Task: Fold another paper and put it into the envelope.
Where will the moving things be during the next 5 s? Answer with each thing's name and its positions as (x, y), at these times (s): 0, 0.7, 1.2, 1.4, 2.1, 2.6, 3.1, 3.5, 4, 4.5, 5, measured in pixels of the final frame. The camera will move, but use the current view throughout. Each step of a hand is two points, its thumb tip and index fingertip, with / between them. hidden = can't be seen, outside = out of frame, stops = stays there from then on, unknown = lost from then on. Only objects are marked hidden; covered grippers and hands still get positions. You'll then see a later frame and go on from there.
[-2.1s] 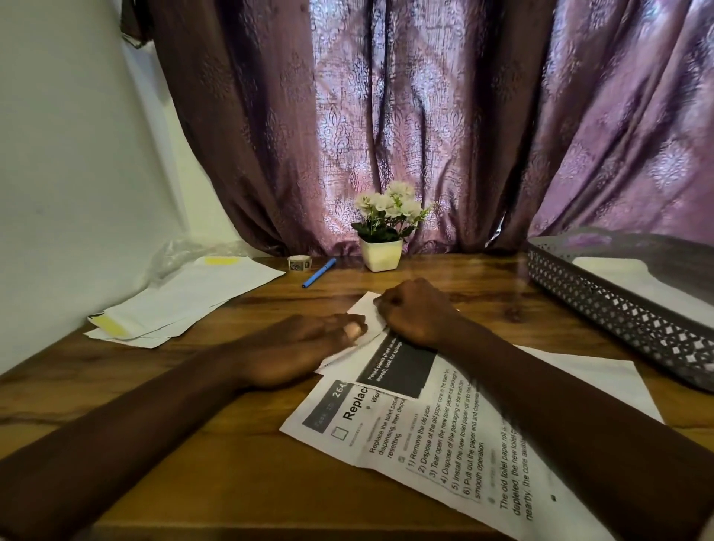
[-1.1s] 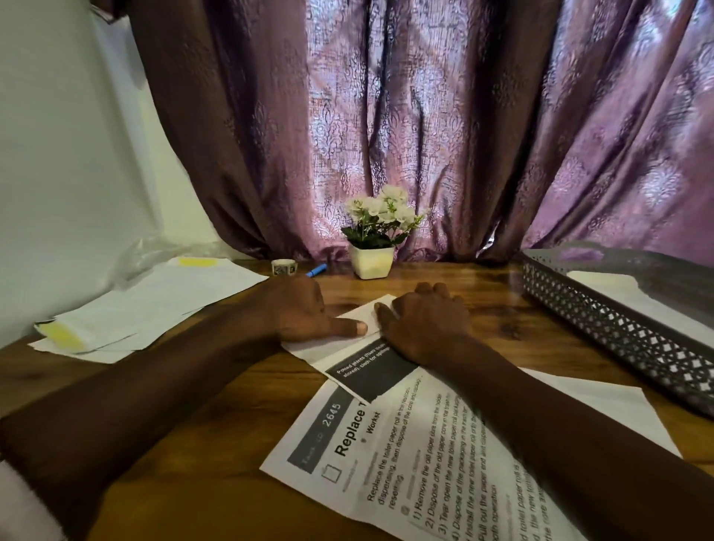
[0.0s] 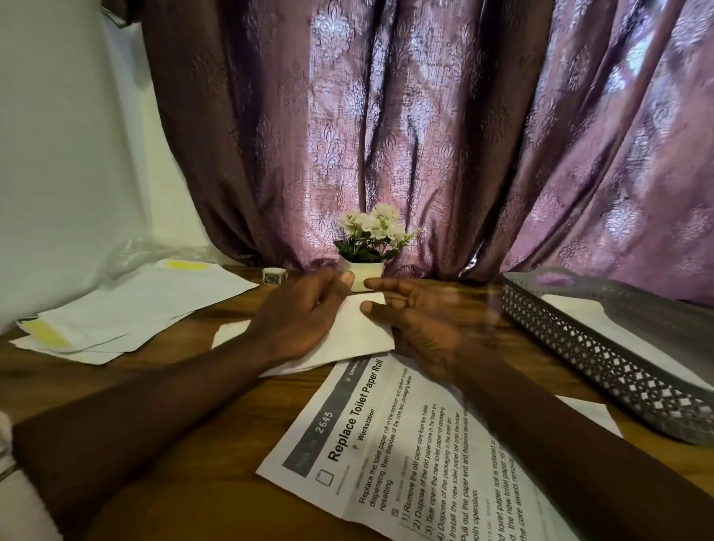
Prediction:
folded white paper with black printed block: (329, 338) (324, 330) (308, 347) (309, 346) (321, 347) (321, 347) (321, 347) (321, 347) (321, 347) (321, 347) (339, 344)
white envelope with yellow flap strip: (139, 301) (139, 301) (139, 301) (113, 301) (319, 251) (393, 266) (391, 324) (420, 332) (434, 333) (426, 339) (398, 328)
left hand: (352, 276)/(345, 296) (301, 293)/(282, 306) (272, 281)/(249, 287) (220, 301)/(194, 283) (334, 277)/(316, 262) (306, 290)/(288, 263) (322, 314)/(317, 283) (329, 316)/(324, 311) (345, 326)/(355, 331) (344, 367)/(345, 347) (339, 334)/(344, 330)
right hand: (362, 313)/(364, 292) (382, 307)/(386, 312) (327, 343)/(321, 339) (326, 343)/(319, 337) (354, 276)/(337, 285) (425, 275)/(417, 273) (358, 302)/(381, 250) (341, 355)/(357, 273) (338, 357)/(346, 280) (348, 362)/(352, 276) (360, 348)/(364, 288)

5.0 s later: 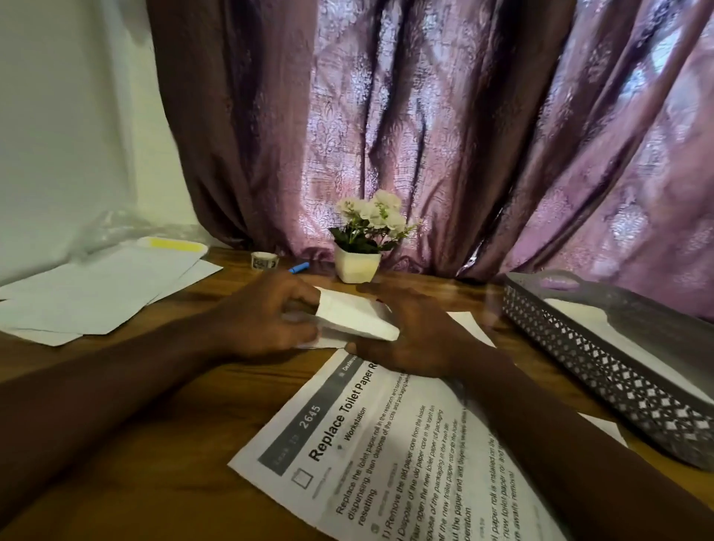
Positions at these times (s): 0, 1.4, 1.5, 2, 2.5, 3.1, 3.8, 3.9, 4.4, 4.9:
folded white paper with black printed block: (326, 337) (265, 328) (256, 297) (236, 311) (227, 324) (251, 323) (267, 342) (271, 339) (257, 339) (247, 337)
white envelope with yellow flap strip: (393, 323) (407, 339) (412, 343) (414, 344) (418, 349) (407, 331) (386, 326) (380, 324) (362, 324) (377, 325)
left hand: (327, 326)/(333, 322) (300, 316)/(300, 300) (271, 278)/(271, 271) (243, 289)/(262, 282) (252, 309)/(259, 292) (286, 310)/(266, 301) (300, 329)/(302, 314) (297, 328)/(298, 312) (285, 319)/(303, 322) (300, 311)/(277, 299)
right hand: (349, 343)/(358, 278) (310, 345)/(329, 298) (311, 346)/(329, 298) (318, 337)/(316, 308) (339, 333)/(330, 299) (329, 335)/(338, 320) (346, 325)/(351, 304) (347, 318)/(353, 298) (331, 322)/(335, 304) (337, 332)/(330, 317)

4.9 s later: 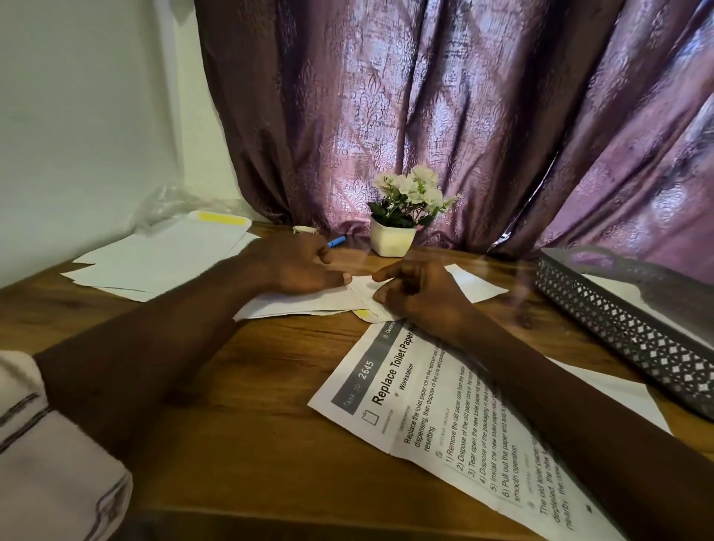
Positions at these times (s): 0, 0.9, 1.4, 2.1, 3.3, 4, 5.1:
folded white paper with black printed block: (307, 300) (329, 292) (329, 288) hidden hidden hidden hidden
white envelope with yellow flap strip: (430, 289) (417, 284) (410, 284) (398, 290) (400, 291) (405, 293) (416, 287)
left hand: (349, 279)/(325, 268) (311, 283)/(312, 262) (344, 269)/(330, 256) (338, 282)/(320, 254) (307, 271)/(270, 273) (317, 300)/(325, 283) (345, 284)/(341, 279)
right hand: (382, 299)/(375, 285) (384, 284)/(387, 278) (365, 287)/(372, 290) (361, 293)/(363, 283) (353, 306)/(346, 286) (351, 306)/(350, 281) (369, 285)/(372, 257)

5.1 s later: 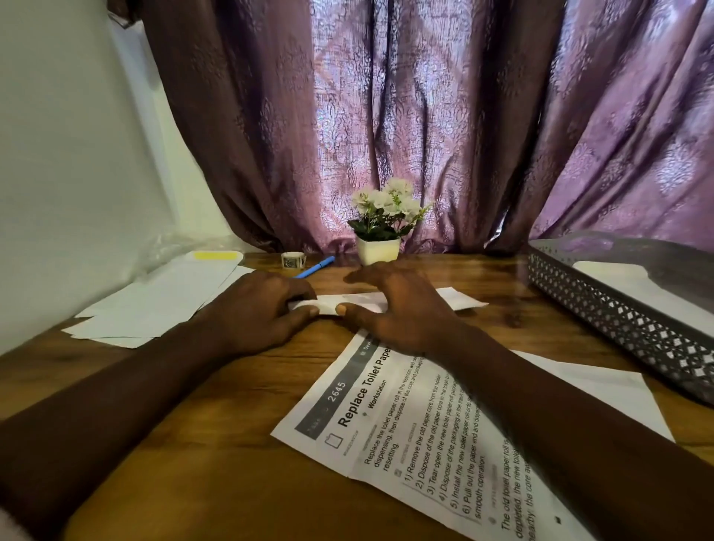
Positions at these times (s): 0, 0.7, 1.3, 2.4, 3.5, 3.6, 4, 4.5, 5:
white envelope with yellow flap strip: (382, 302) (353, 307) (360, 307) (344, 311) (344, 311) (344, 311) (351, 306) (366, 306) (360, 308)
small roll of stamps: (292, 260) (292, 260) (292, 260) (338, 283) (277, 266) (276, 271) stops
single small stamp: hidden hidden hidden (348, 288) (350, 291) (351, 291) (370, 292) (407, 279) (411, 292)
left hand: (319, 306)/(318, 302) (281, 291)/(281, 271) (291, 259)/(282, 253) (341, 291)/(335, 290) (293, 268)/(267, 247) (292, 277)/(267, 256) (340, 297)/(335, 274) (347, 311)/(352, 307) (348, 312)/(353, 308)
right hand: (339, 305)/(345, 276) (333, 323)/(330, 301) (330, 324)/(330, 301) (357, 293)/(354, 281) (358, 296)/(361, 292) (359, 296)/(361, 291) (376, 294)/(369, 289) (413, 273)/(405, 266) (417, 289)/(413, 288)

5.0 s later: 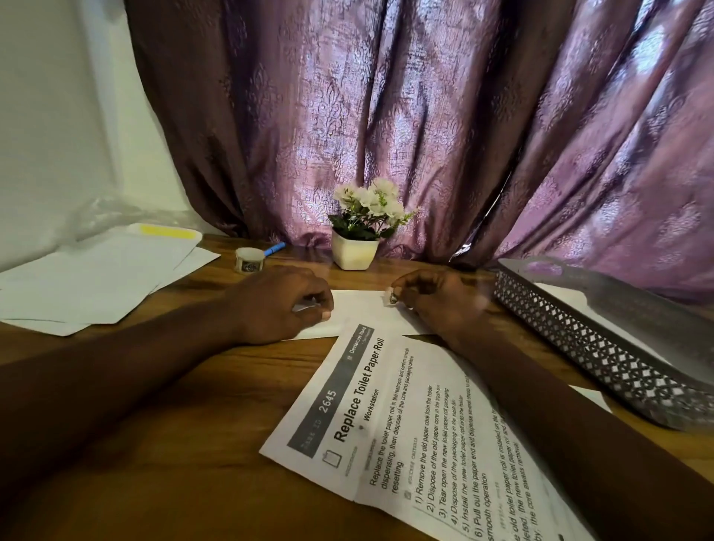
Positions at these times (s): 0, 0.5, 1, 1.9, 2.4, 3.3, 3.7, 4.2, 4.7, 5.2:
white envelope with yellow flap strip: (355, 310) (354, 311) (359, 310) (349, 310) (348, 311) (350, 306) (350, 305) (350, 304) (349, 304) (332, 295)
single small stamp: (392, 297) (395, 295) (407, 284) (397, 293) (398, 296) (401, 298) (401, 298) (401, 298) (402, 297) (392, 269)
left hand: (331, 312)/(335, 308) (330, 313)/(335, 307) (331, 313)/(334, 307) (330, 311)/(333, 304) (330, 312)/(333, 305) (331, 314)/(337, 307) (331, 315)/(336, 308) (332, 315)/(335, 307) (333, 314)/(334, 305) (314, 296)/(309, 267)
right hand: (397, 294)/(396, 292) (399, 288)/(387, 289) (413, 282)/(409, 284) (396, 292)/(404, 290) (397, 295)/(413, 298) (402, 293)/(415, 294) (409, 296)/(410, 297) (406, 294)/(409, 295) (416, 293)/(405, 283) (406, 273)/(406, 269)

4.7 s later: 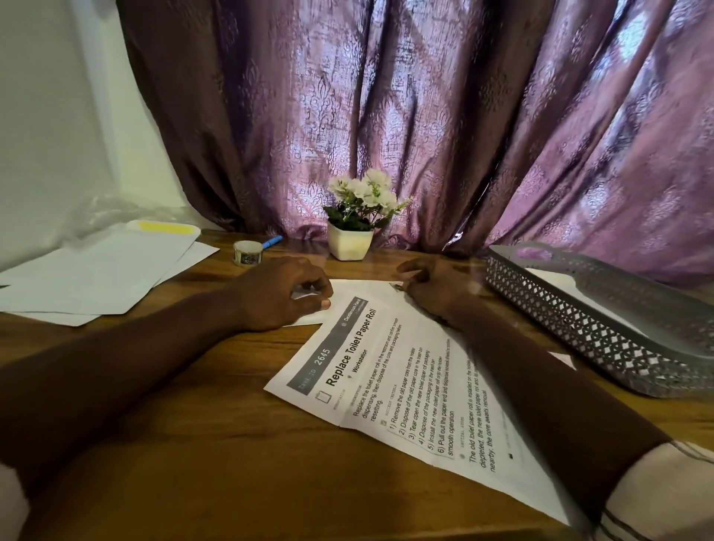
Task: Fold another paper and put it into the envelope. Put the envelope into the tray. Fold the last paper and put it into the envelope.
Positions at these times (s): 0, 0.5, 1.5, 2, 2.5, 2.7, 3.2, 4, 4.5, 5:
white envelope with yellow flap strip: (346, 292) (328, 285) (581, 192) (601, 302) (593, 305) stops
printed Replace Toilet Paper Roll sheet: (415, 374) (415, 374) (456, 396) (450, 399) (442, 397) (418, 391) (330, 338) (333, 331) (346, 342) (320, 343)
single small stamp: (397, 286) (386, 258) hidden hidden hidden hidden hidden hidden hidden hidden
left hand: (330, 302)/(331, 294) (312, 286)/(306, 258) (467, 370)/(455, 341) (464, 374)/(445, 345) (463, 365)/(450, 339) (408, 307)/(395, 299) (335, 289)/(305, 272) (317, 274)/(316, 251) (382, 299)/(335, 277) (326, 216)/(304, 242)
right hand: (410, 281)/(399, 272) (400, 262)/(400, 259) (676, 241)/(672, 214) (652, 324)/(666, 316) (585, 289)/(598, 279) (434, 348)/(418, 329) (327, 308)/(352, 310) (347, 291)/(355, 293) (382, 281)/(383, 269) (367, 266)/(368, 267)

